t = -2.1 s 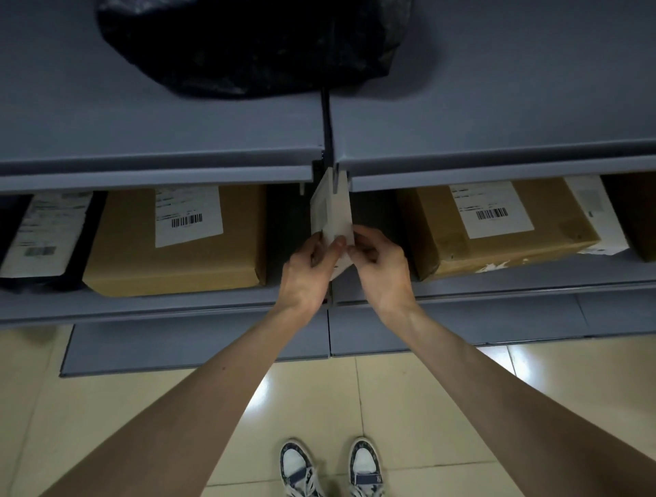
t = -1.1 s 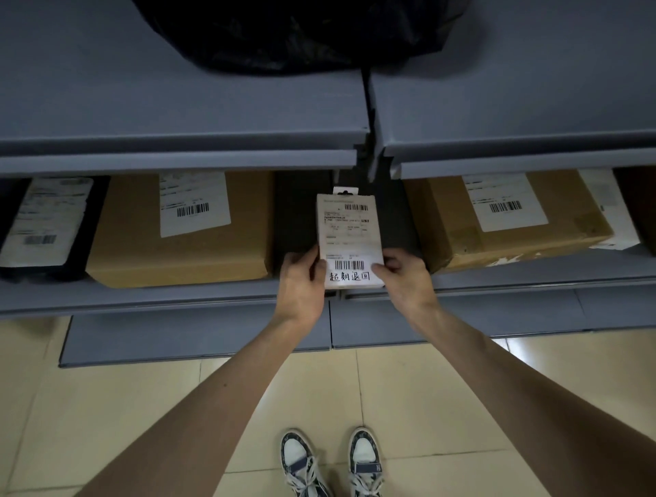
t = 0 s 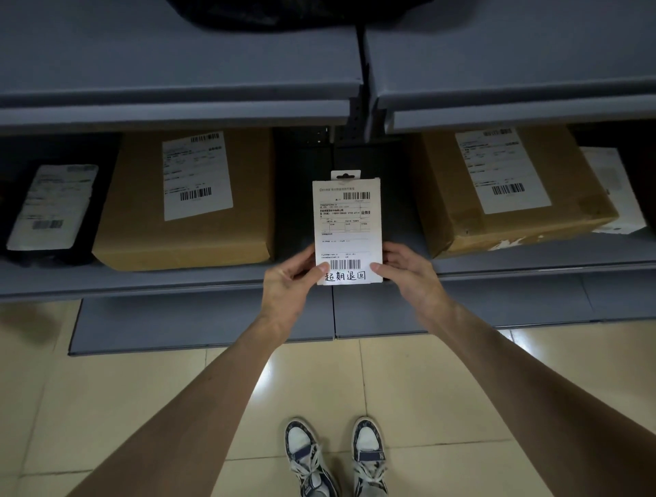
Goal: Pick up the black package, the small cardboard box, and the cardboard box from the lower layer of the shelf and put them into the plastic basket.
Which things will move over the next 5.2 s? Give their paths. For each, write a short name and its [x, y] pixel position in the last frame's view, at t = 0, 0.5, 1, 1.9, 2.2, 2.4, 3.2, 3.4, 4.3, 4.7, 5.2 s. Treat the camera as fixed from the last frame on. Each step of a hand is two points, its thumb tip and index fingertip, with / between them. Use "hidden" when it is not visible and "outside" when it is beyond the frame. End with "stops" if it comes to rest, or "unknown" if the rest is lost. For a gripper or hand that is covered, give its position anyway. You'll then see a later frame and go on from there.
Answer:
white hang-tab box with shipping label: [347, 232] [349, 248] hidden hidden hidden hidden hidden hidden hidden hidden outside
left hand: [326, 271]/[319, 246] [319, 295]/[319, 248] outside/[318, 415] unknown
right hand: [373, 267]/[376, 247] [382, 296]/[384, 269] outside/[509, 395] unknown

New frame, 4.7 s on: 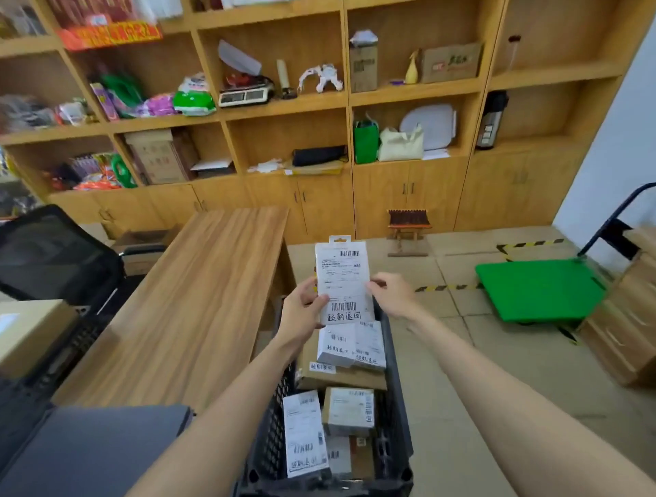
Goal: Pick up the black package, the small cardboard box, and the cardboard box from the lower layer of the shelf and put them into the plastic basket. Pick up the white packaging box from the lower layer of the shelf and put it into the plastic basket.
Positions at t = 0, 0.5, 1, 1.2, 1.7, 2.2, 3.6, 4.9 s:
white hang-tab box with shipping label: [343, 282] [355, 318] [364, 323] [364, 323] hidden hidden hidden hidden
left hand: [325, 295]/[320, 280] [345, 335]/[349, 328] [326, 297]/[327, 299] [284, 265]/[280, 274] outside unknown
right hand: [369, 284]/[368, 296] [364, 322]/[362, 333] [357, 296]/[361, 304] [307, 259]/[315, 266] outside/[2, 405] unknown

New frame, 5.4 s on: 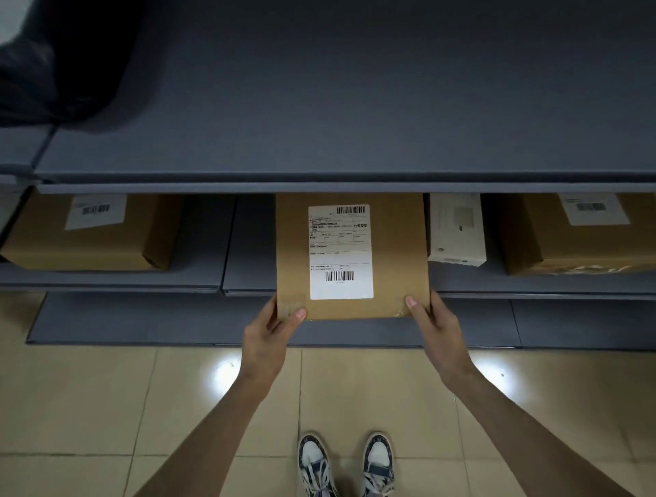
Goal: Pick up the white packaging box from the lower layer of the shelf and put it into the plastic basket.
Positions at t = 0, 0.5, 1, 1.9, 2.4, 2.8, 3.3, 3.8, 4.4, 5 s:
brown cardboard box with shipping label: [352, 251] [352, 257] [352, 248] [303, 227] [307, 221] stops
white hang-tab box with charger picture: [457, 225] [457, 225] [457, 225] [457, 225] [457, 225] [457, 225] [455, 224] [456, 245] [450, 234] [432, 242]
left hand: [302, 315]/[298, 294] [301, 328]/[293, 302] [300, 308]/[295, 291] [252, 247]/[248, 244] [267, 246]/[250, 222] [419, 257]/[407, 232] [448, 264]/[435, 234] [455, 283]/[437, 258] [456, 254]/[449, 253] [421, 260]/[414, 238]
right hand: [409, 302]/[405, 288] [410, 314]/[411, 291] [406, 299]/[401, 294] [351, 232]/[358, 237] [378, 244]/[390, 239] [477, 255]/[485, 253] [472, 254]/[475, 256] [480, 275]/[476, 276] [479, 259]/[469, 242] [467, 265]/[462, 258]

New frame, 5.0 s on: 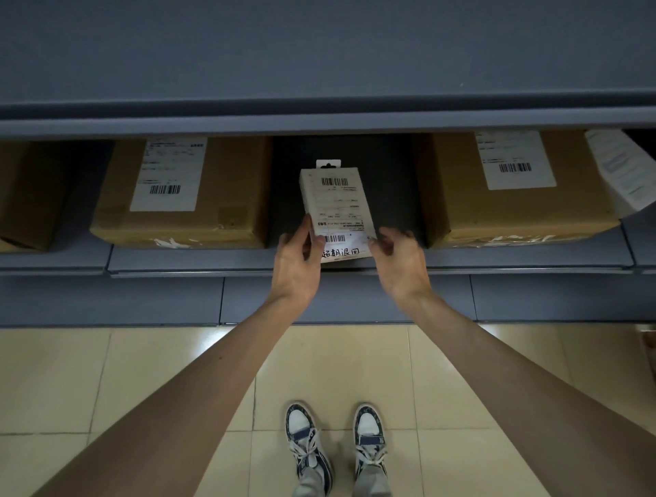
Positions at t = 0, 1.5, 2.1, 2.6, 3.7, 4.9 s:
white hang-tab box with charger picture: [338, 213] [350, 257] [348, 253] [352, 254] [356, 358] hidden
left hand: [319, 234]/[315, 208] [311, 260]/[319, 229] [346, 280]/[342, 279] [327, 259]/[334, 247] [282, 398]/[287, 312] unknown
right hand: [373, 238]/[372, 231] [387, 250]/[387, 250] [379, 282]/[371, 270] [375, 269]/[372, 263] [431, 391]/[413, 365] unknown

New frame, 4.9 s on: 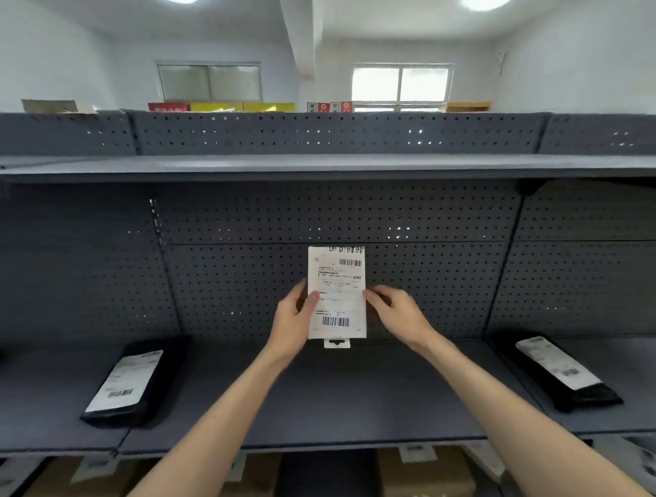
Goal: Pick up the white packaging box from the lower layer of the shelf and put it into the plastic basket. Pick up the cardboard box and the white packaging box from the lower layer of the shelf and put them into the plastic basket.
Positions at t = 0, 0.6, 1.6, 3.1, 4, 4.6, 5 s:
white hang-tab box with charger picture: [337, 292] [609, 309] outside outside outside hidden hidden
left hand: [316, 293]/[320, 278] [556, 313]/[571, 308] outside outside outside outside/[651, 294] [607, 305]/[576, 311]
right hand: [365, 292]/[358, 291] outside outside outside outside outside [628, 300]/[611, 301]

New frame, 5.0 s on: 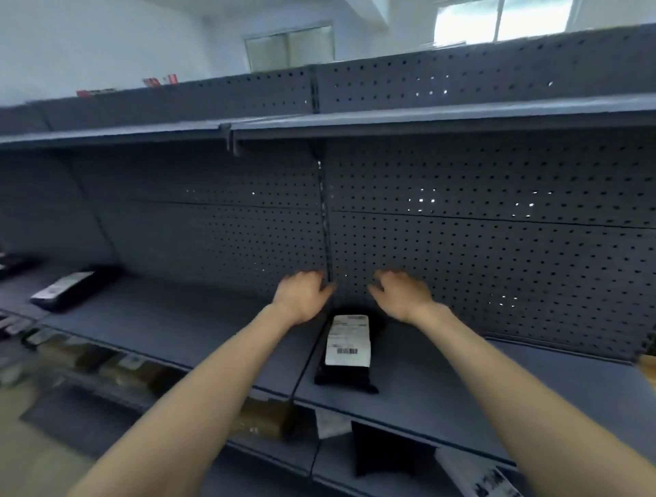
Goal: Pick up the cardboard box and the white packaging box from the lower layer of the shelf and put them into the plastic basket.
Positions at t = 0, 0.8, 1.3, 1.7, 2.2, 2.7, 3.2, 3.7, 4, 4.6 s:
brown cardboard box with shipping label: [261, 417] [261, 417] [261, 417] [267, 412] [284, 394] [270, 430] [272, 438] [269, 431] [267, 417] [246, 398]
left hand: [334, 282]/[321, 285] [197, 340]/[194, 333] [185, 395]/[185, 397] [211, 408]/[206, 409] [225, 402]/[222, 410] [198, 456]/[204, 448] [197, 462]/[204, 445] [197, 454]/[203, 440] [199, 431]/[203, 427] [193, 397]/[192, 402]
right hand: [370, 282]/[376, 283] [221, 344]/[233, 341] [203, 397]/[215, 406] [252, 413]/[265, 427] [274, 418]/[285, 422] [251, 474]/[257, 465] [252, 484]/[263, 471] [253, 472]/[261, 464] [252, 452]/[252, 456] [243, 409]/[249, 415]

